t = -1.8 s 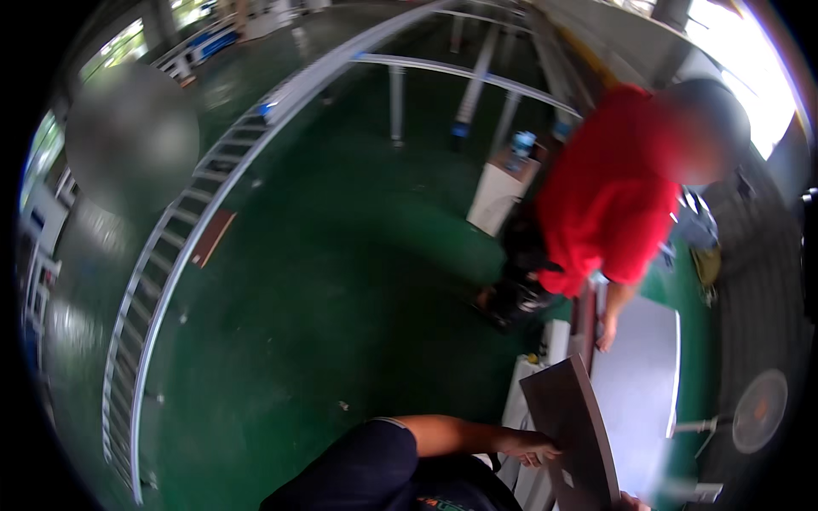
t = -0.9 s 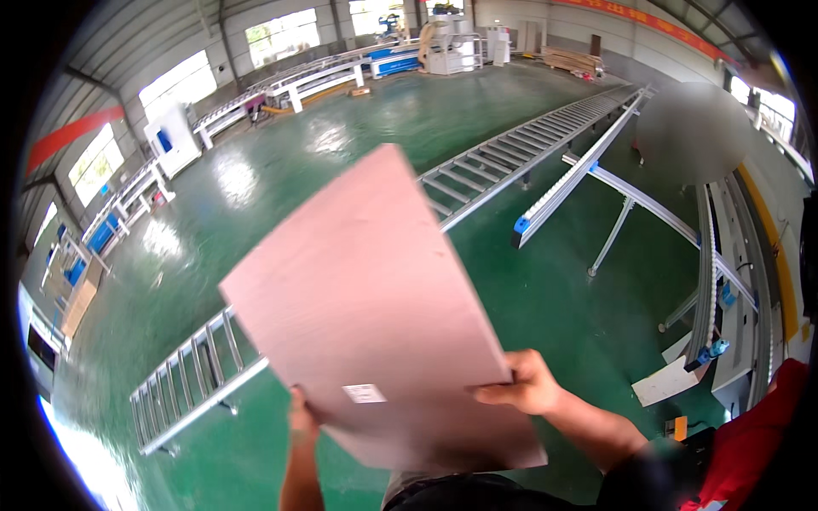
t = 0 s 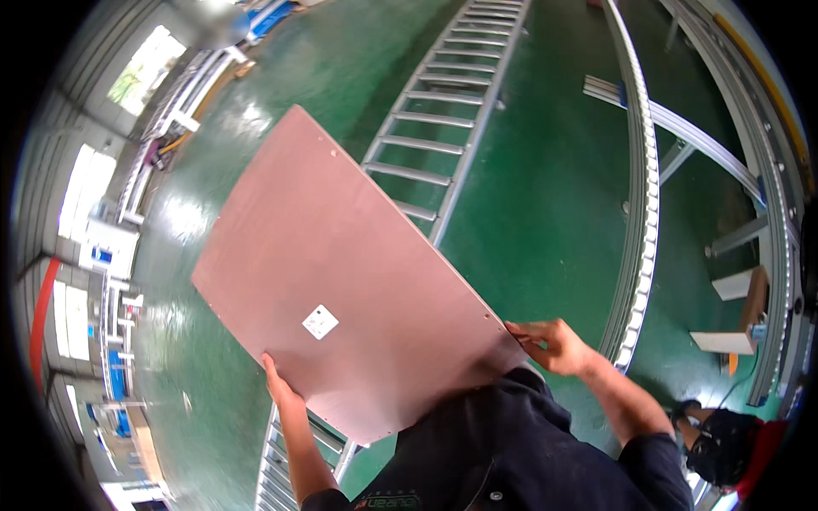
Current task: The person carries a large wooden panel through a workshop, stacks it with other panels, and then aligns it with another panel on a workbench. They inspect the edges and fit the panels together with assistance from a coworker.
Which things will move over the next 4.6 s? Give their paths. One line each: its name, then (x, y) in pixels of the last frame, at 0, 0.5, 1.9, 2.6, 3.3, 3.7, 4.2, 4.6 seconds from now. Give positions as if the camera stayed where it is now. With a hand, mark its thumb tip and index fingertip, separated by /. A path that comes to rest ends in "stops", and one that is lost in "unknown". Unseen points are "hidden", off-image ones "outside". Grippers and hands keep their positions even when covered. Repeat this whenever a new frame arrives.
brown wooden panel with white label: (343, 284) (409, 89) outside outside outside outside outside outside
left hand: (262, 353)/(278, 349) (312, 136)/(319, 155) outside outside outside outside outside outside
right hand: (529, 345)/(508, 324) (555, 126)/(536, 111) outside outside outside outside outside outside

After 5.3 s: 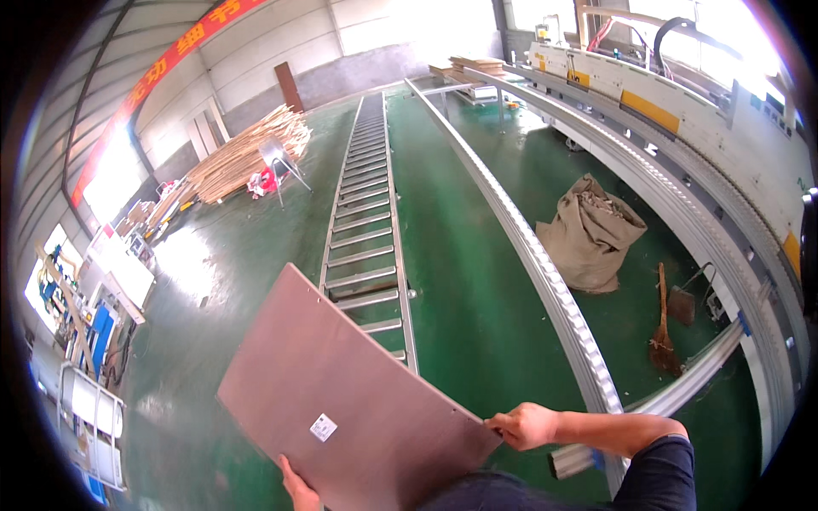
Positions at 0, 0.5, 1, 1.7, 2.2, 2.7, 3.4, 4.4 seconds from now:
brown wooden panel with white label: (343, 404) (372, 186) (371, 130) (377, 97) (381, 85) (386, 81) (399, 75) (443, 68)
left hand: (278, 452)/(292, 449) (305, 263)/(312, 277) (332, 192)/(337, 199) (344, 136)/(346, 143) (354, 111)/(355, 116) (360, 101)/(361, 107) (381, 83)/(380, 88) (436, 73)/(437, 77)
right hand: (505, 431)/(485, 420) (463, 238)/(451, 230) (431, 153)/(421, 151) (414, 114)/(408, 112) (408, 100)/(405, 100) (404, 91)/(404, 91) (405, 85)/(406, 85) (447, 76)/(449, 76)

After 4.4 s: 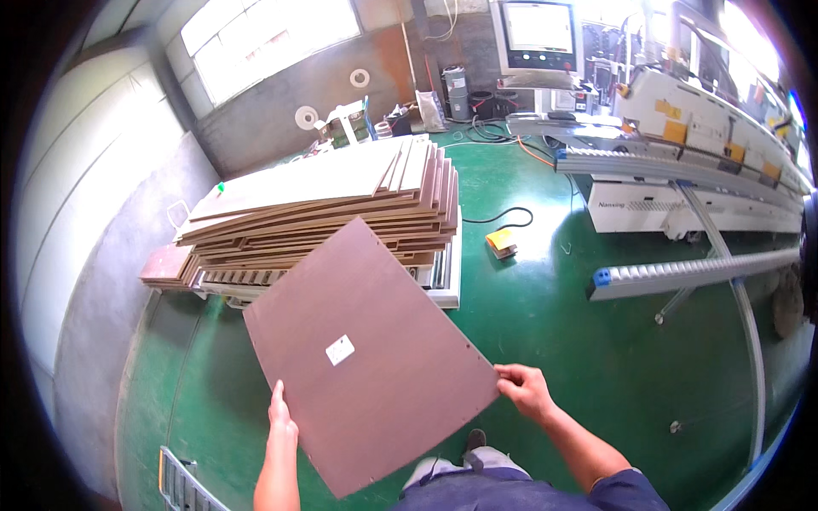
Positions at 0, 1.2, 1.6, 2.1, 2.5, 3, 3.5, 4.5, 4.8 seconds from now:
brown wooden panel with white label: (362, 351) (372, 144) (388, 124) hidden hidden hidden hidden (382, 138) (363, 162)
left hand: (278, 376)/(289, 377) (401, 174)/(385, 174) (474, 161)/(465, 163) (504, 148)/(500, 159) (503, 151)/(500, 163) (503, 139)/(501, 154) (503, 145)/(502, 160) (398, 158)/(390, 156) (391, 167)/(374, 165)
right hand: (499, 379)/(494, 363) (519, 119)/(517, 118) (568, 59)/(567, 56) (551, 19)/(553, 9) (558, 21)/(561, 12) (541, 52)/(538, 51) (529, 117)/(525, 119) (531, 117)/(535, 127) (535, 115)/(543, 124)

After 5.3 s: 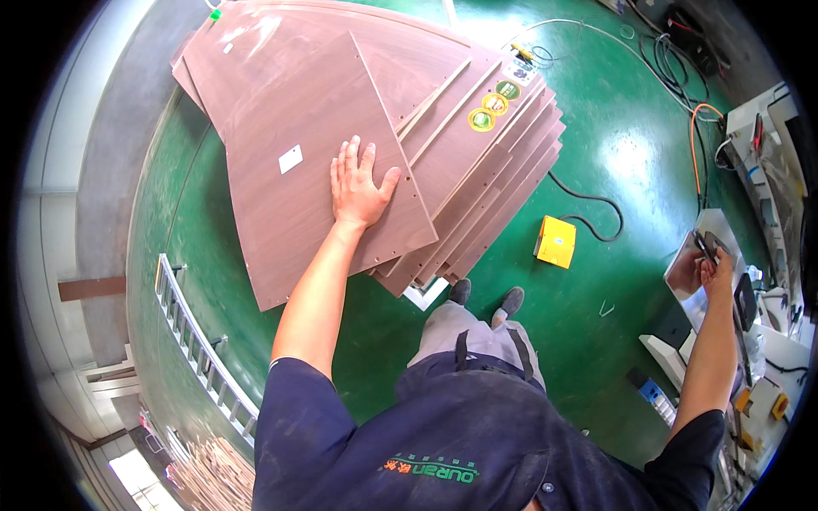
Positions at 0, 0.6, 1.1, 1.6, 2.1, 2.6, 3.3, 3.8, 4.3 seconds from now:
brown wooden panel with white label: (322, 169) (338, 175) (342, 184) (344, 184) (344, 184) (343, 181) (343, 181) (340, 174) (337, 168)
flat metal scraper blade: (713, 248) (545, 270) (457, 271) (457, 270) (455, 270) (454, 269) (464, 264) (457, 264) (462, 243)
left hand: (403, 164)/(377, 138) (402, 88)/(373, 67) (401, 84)/(371, 60) (400, 85)/(371, 59) (397, 84)/(372, 59) stops
right hand: (724, 248)/(718, 257) (559, 307)/(563, 290) (469, 318)/(475, 301) (465, 316)/(471, 299) (463, 315)/(467, 299) (454, 313)/(461, 299) (468, 304)/(470, 285) (463, 294)/(466, 278) (452, 252)/(460, 249)

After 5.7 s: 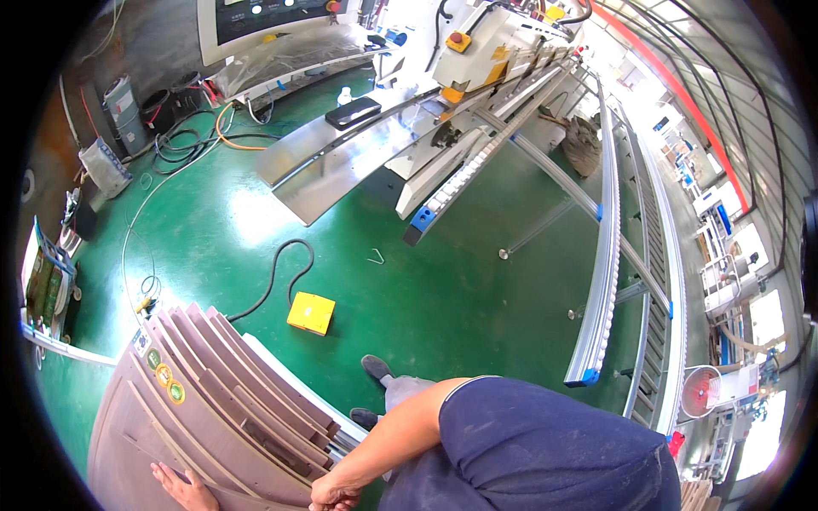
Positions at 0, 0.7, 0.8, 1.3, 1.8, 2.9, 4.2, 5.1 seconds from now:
brown wooden panel with white label: (151, 483) outside outside outside outside outside outside outside
thin edge banding strip: hidden (248, 483) (243, 489) (229, 494) (234, 487) (213, 484) (208, 193) (228, 246)
left hand: (181, 474)/(157, 463) (237, 504)/outside outside outside outside (167, 488)/(162, 504) (180, 486)/(169, 501) (235, 488)/(223, 493)
right hand: (312, 508)/outside (331, 504)/(347, 504) (336, 509)/(351, 507) (309, 497)/(322, 494) outside (207, 475)/(242, 491) (208, 198)/(207, 203) (221, 245)/(230, 240)

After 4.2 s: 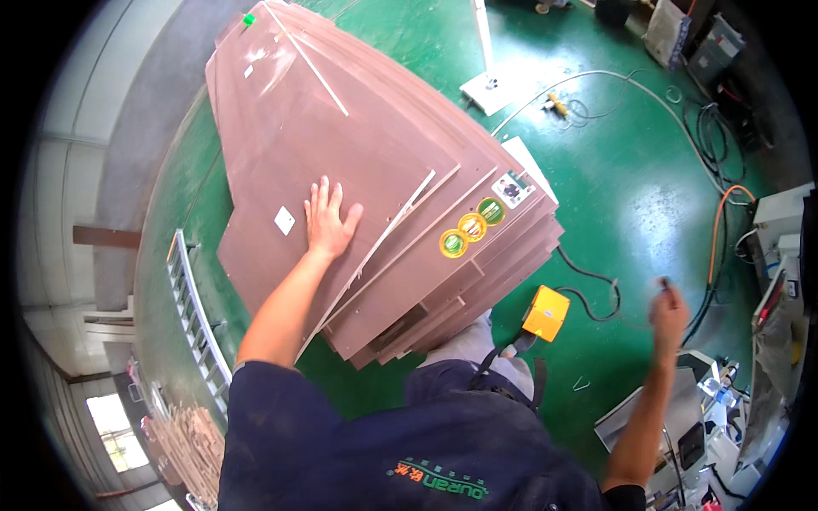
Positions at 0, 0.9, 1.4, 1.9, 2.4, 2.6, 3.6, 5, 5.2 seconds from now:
brown wooden panel with white label: (320, 230) (305, 237) (301, 226) (301, 224) (310, 212) (307, 222) (302, 236) (396, 349) (488, 415)
thin edge banding strip: (665, 286) (612, 268) (559, 278) (720, 100) hidden hidden hidden hidden hidden
left hand: (349, 214)/(329, 189) (357, 284)/(350, 270) (355, 276)/(350, 274) (360, 273)/(358, 272) (357, 273)/(357, 271) (368, 267)/(363, 267) (299, 309)/(282, 289) (270, 323)/(290, 323) (374, 340)/(382, 343)
right hand: (659, 289)/(655, 279) (613, 261)/(617, 269) (574, 288)/(577, 295) (725, 137)/(727, 135) (513, 297)/(515, 289) (484, 342)/(488, 328) (418, 350)/(418, 337) (435, 440)/(441, 427) (473, 485)/(476, 474)

